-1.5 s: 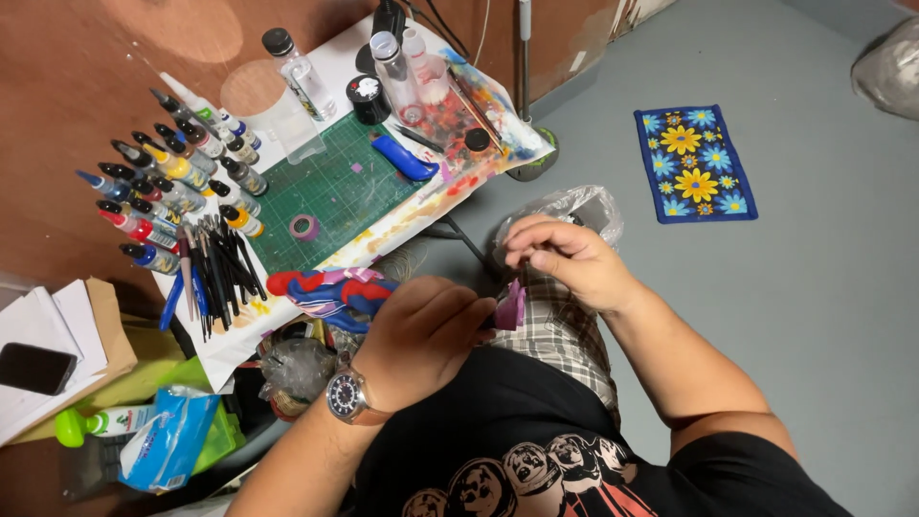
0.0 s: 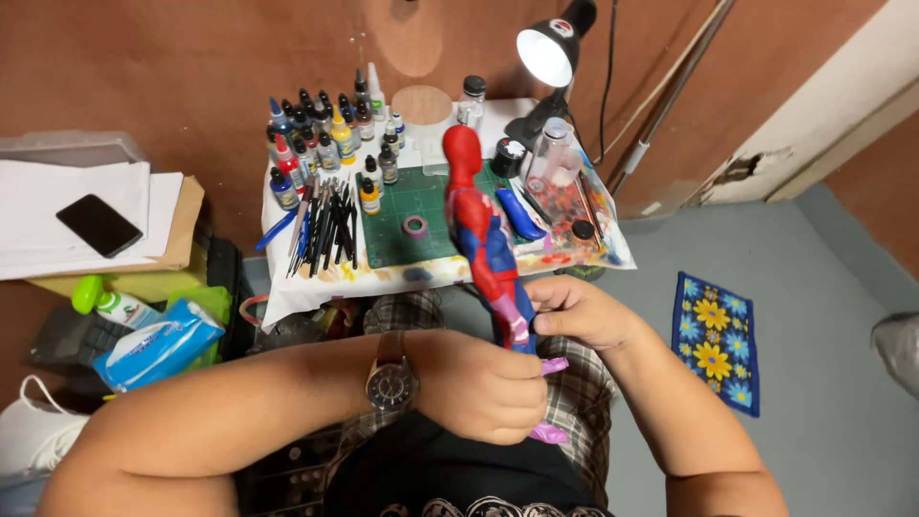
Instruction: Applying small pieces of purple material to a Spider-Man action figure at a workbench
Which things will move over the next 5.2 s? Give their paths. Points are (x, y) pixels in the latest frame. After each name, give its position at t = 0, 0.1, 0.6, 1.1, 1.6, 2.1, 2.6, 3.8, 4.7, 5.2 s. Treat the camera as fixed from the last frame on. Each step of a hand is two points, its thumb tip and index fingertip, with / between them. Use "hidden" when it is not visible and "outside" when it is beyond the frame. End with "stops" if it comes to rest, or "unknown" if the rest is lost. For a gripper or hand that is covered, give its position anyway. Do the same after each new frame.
Spider-Man action figure: (488, 247) (492, 233) (509, 89) (445, 116) (442, 112) stops
blue utility knife: (520, 214) (520, 214) (520, 214) (520, 214) (520, 214) (520, 214) (520, 214) (512, 203) (500, 336) (396, 249)
left hand: (528, 424)/(526, 414) (508, 405)/(526, 397) (420, 207)/(425, 201) (444, 272)/(446, 269) (453, 316)/(455, 316) (453, 358)/(452, 357) (455, 357)/(456, 358) (457, 357)/(454, 360) (496, 331)/(509, 317) (393, 242)/(398, 259)
right hand: (536, 325)/(521, 325) (540, 305)/(520, 297) (500, 165)/(501, 141) (451, 166)/(451, 143) (444, 170)/(448, 149) (444, 171)/(450, 152) (568, 247)/(564, 255) (509, 222)/(526, 208) (504, 346)/(486, 324) (488, 347)/(480, 330)

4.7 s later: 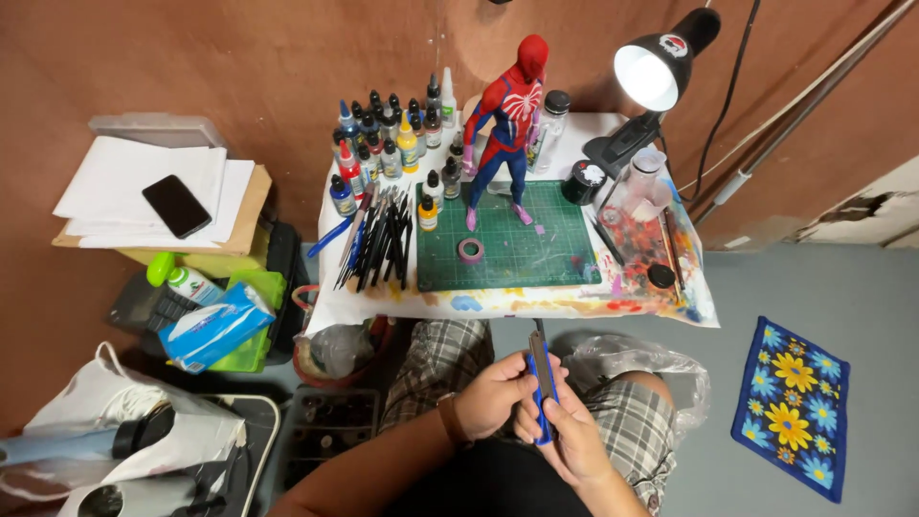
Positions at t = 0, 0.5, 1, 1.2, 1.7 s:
blue utility knife: (543, 383) (442, 279) (413, 231) (404, 216) (402, 215)
left hand: (539, 377)/(556, 362) (440, 273)/(443, 289) (407, 202)/(394, 189) (400, 193)/(383, 190) (451, 363)/(445, 361)
right hand: (546, 400)/(529, 369) (528, 385)/(522, 364) (510, 399)/(507, 389) stops

